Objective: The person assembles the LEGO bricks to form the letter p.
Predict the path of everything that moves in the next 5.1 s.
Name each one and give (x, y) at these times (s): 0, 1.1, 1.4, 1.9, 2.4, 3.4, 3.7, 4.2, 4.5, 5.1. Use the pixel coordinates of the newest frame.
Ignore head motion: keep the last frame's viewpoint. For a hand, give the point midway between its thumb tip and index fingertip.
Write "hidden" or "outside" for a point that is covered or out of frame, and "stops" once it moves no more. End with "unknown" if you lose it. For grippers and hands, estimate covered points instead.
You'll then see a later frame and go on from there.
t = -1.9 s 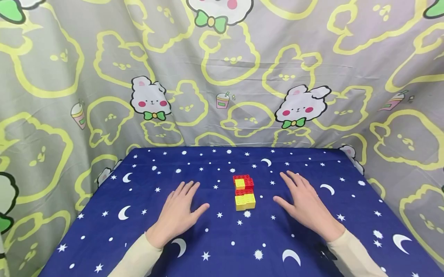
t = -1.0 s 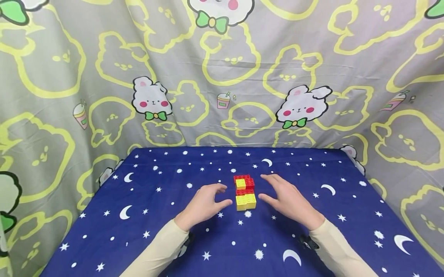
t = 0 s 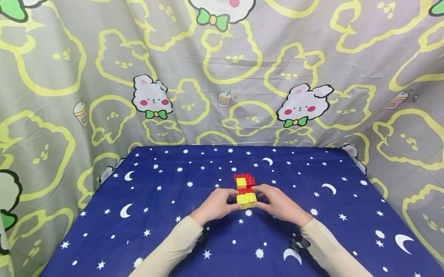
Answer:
yellow square brick: (242, 202) (238, 207) (236, 208) (234, 208) (235, 208) (235, 210) stops
yellow square brick: (252, 200) (247, 206) (247, 207) (245, 202) (245, 196) (239, 199) (237, 200) stops
left hand: (241, 201) (238, 209) (236, 210) stops
right hand: (253, 199) (249, 207) (248, 207) (245, 202) (246, 196) (238, 200) (237, 201) stops

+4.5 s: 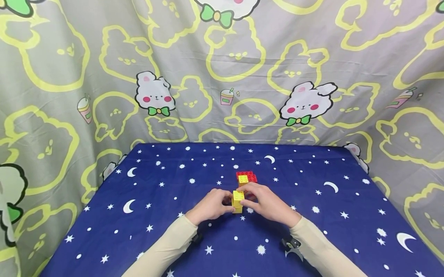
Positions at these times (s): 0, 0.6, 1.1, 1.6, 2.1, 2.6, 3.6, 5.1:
left hand: (236, 207) (236, 207) (236, 207) (236, 207) (236, 198) stops
right hand: (238, 200) (238, 200) (237, 200) (238, 200) (238, 199) (238, 200) (238, 200) (254, 194)

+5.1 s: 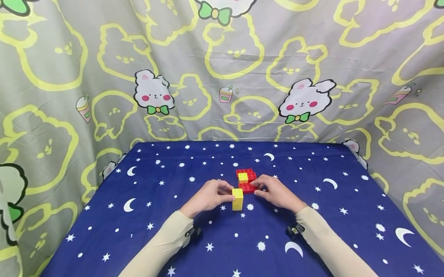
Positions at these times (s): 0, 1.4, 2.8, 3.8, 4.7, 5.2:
long red brick: (248, 188) (249, 189) (257, 186) (256, 182) (249, 185) (246, 187)
right hand: (253, 191) (253, 191) (260, 187) (259, 183) (252, 187) (249, 189)

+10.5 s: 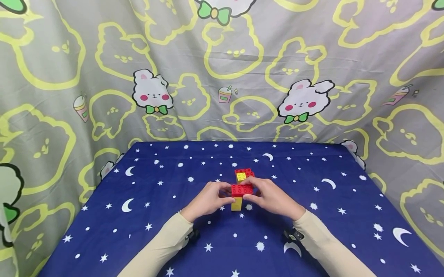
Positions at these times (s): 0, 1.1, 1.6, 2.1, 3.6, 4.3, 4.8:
right hand: (241, 193) (241, 194) (241, 194) (241, 194) (241, 194) (252, 179) (252, 175)

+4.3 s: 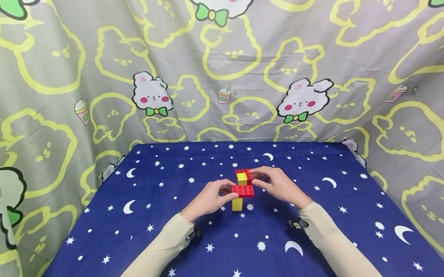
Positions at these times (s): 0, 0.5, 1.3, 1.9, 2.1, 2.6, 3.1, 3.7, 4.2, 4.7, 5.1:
small red square brick: (250, 178) (250, 178) (252, 179) (254, 179) (255, 179) (256, 178) (254, 176) (251, 175) (247, 178) (243, 180) (241, 183)
right hand: (252, 179) (253, 175) (251, 179) (255, 179) (255, 178) (256, 176) (255, 175) (251, 175) (247, 178) (244, 181) (240, 184)

